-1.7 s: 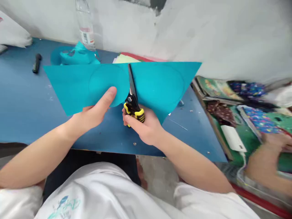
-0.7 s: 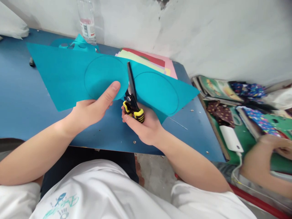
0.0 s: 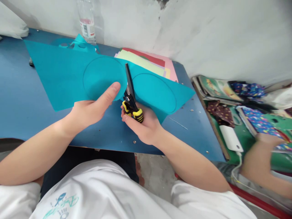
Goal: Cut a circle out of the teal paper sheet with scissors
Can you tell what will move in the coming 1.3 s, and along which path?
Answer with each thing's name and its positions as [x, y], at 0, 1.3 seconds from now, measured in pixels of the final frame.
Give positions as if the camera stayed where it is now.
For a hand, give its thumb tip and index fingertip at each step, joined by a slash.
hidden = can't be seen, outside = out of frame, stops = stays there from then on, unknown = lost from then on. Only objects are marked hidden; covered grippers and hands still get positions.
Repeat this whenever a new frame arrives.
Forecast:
left hand: [122, 83]/[113, 99] [120, 96]/[107, 105]

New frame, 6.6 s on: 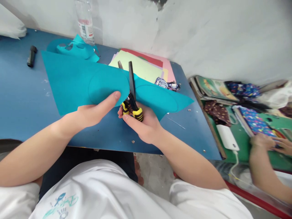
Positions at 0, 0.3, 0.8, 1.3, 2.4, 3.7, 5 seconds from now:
teal paper sheet with drawn circles: hidden [115, 80] [115, 81] [116, 81] [117, 80] [114, 78] [111, 71]

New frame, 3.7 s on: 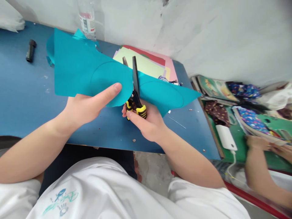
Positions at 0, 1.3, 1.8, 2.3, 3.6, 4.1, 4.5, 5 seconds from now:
teal paper sheet with drawn circles: [117, 75] [114, 67] [112, 67] [115, 70] stops
left hand: [118, 91]/[117, 86] [114, 78]/[113, 82] [111, 79]/[113, 86] [112, 79]/[107, 93] [119, 84]/[115, 87] unknown

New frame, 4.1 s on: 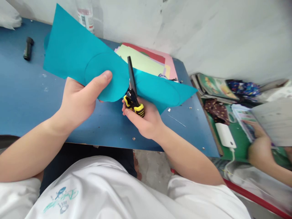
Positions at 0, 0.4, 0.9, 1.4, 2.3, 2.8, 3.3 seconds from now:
teal paper sheet with drawn circles: [113, 68] [114, 68] [113, 67] [105, 67] hidden hidden [113, 69]
yellow and black scissors: [131, 94] [131, 93] [130, 94] [122, 97] [126, 96] stops
right hand: [120, 111]/[126, 112] [120, 111]/[126, 112] [120, 112]/[126, 113] [116, 115]/[123, 114] [117, 114]/[123, 113] stops

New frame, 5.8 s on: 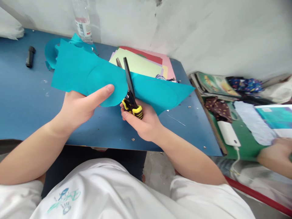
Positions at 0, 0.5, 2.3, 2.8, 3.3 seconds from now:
teal paper sheet with drawn circles: [113, 78] [113, 77] hidden [102, 79] [102, 80]
yellow and black scissors: [130, 96] [129, 97] [122, 99] stops

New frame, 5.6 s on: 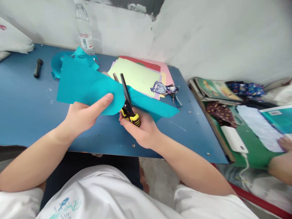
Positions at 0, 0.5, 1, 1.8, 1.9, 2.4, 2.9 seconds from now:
left hand: [114, 97]/[112, 96] [114, 96]/[108, 101] unknown

